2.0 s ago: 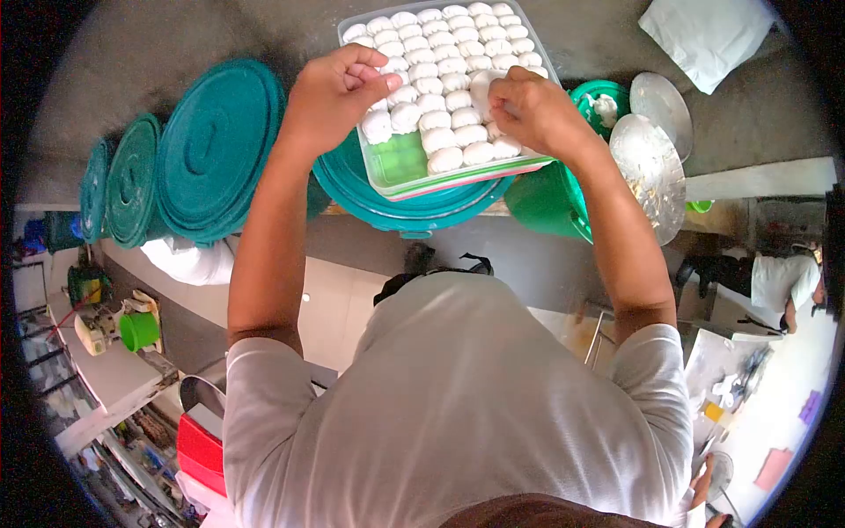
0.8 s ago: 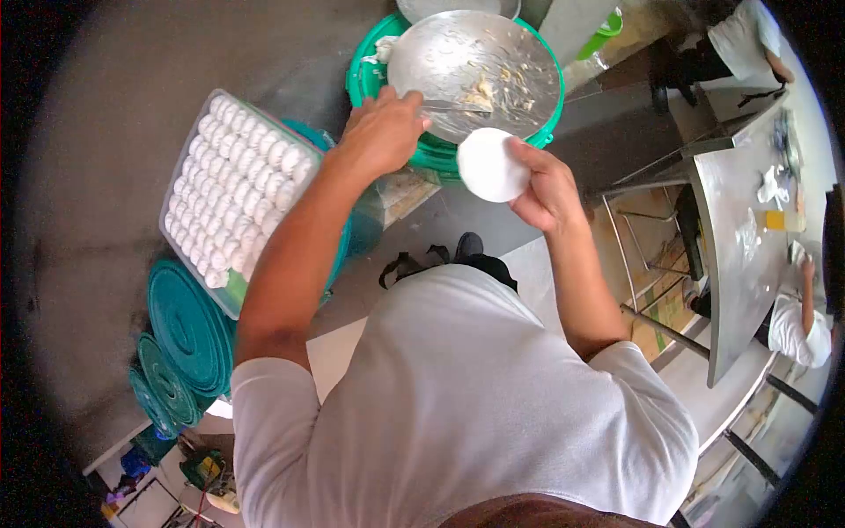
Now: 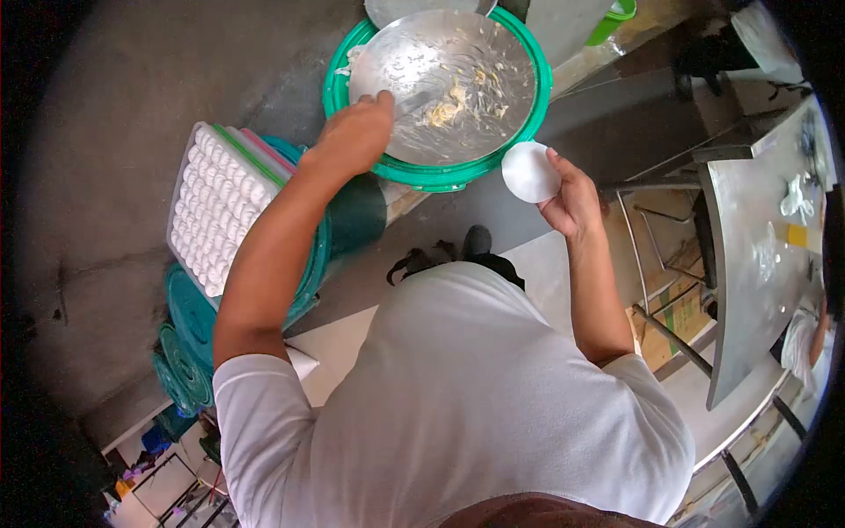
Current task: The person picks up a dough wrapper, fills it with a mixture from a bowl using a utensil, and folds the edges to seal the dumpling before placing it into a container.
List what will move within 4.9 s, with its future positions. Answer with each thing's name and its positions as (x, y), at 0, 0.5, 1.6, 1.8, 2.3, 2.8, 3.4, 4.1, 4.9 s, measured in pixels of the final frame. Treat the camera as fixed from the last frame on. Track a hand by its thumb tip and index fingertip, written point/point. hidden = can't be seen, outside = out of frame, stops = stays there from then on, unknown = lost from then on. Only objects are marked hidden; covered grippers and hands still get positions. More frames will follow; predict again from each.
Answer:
white dough wrapper (dumpling): (531, 172) (525, 162) (521, 154) (516, 156) (517, 165) (514, 165) (510, 161) (521, 162) (511, 169)
flat metal spreading knife: (407, 106) (416, 94) (483, 166) (456, 163) (429, 145) (417, 143) (471, 168) (493, 172) (487, 169)
left hand: (375, 119)/(377, 114) (382, 118)/(397, 104) (438, 186)/(453, 171) (419, 184)/(438, 167) (407, 163)/(426, 155) (371, 165)/(386, 149) (422, 194)/(438, 181) (436, 192)/(459, 174) (423, 182)/(455, 167)
right hand: (552, 148)/(532, 146) (548, 134)/(525, 138) (540, 130)/(517, 128) (541, 133)/(517, 131) (540, 141)/(517, 142) (537, 141)/(513, 143) (535, 133)/(510, 134) (551, 134)/(522, 135) (539, 135)/(508, 143)

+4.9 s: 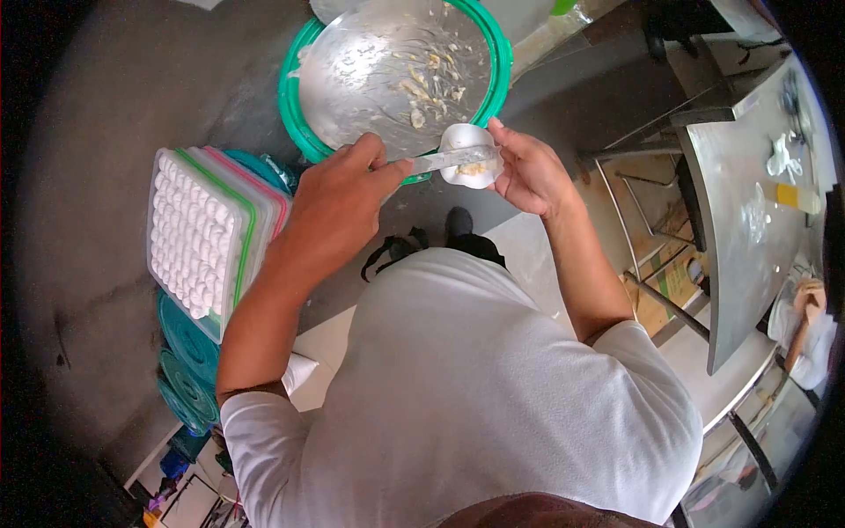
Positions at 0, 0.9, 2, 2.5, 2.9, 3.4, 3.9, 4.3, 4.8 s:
white dough wrapper (dumpling): (470, 156) (329, 177) (207, 371) (203, 376) (201, 376) (205, 364) (212, 358) (224, 326) (246, 306)
flat metal spreading knife: (438, 161) hidden (352, 130) stops
left hand: (373, 184)/(404, 164) (334, 213)/(326, 166) (228, 379)/(203, 357) (217, 386)/(197, 371) (215, 382)/(197, 370) (216, 372)/(197, 361) (215, 360)/(197, 346) (225, 329)/(209, 317) (231, 302)/(226, 284)
right hand: (496, 116)/(464, 128) (375, 199)/(352, 148) (214, 373)/(201, 369) (216, 381)/(202, 379) (208, 380)/(193, 373) (218, 365)/(204, 364) (225, 356)/(213, 353) (235, 324)/(221, 309) (248, 319)/(244, 293)

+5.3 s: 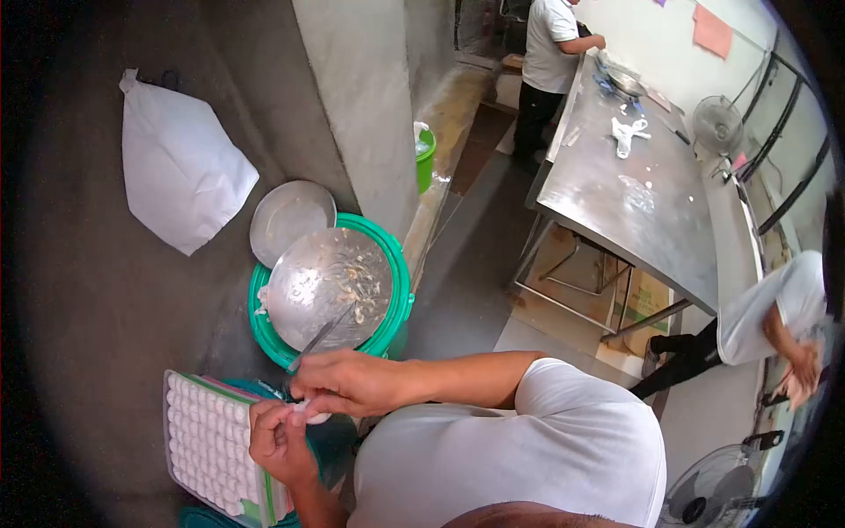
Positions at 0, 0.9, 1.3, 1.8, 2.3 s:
white dough wrapper (dumpling): (308, 411) (331, 412) (319, 396) (298, 440) (250, 480)
left hand: (295, 411)/(289, 406) (304, 400)/(318, 384) (314, 401)/(301, 379) (296, 443)/(280, 423) (260, 485)/(239, 469)
right hand: (312, 410)/(310, 398) (345, 415)/(328, 404) (322, 391)/(338, 383) (287, 427)/(306, 425) (241, 476)/(256, 469)

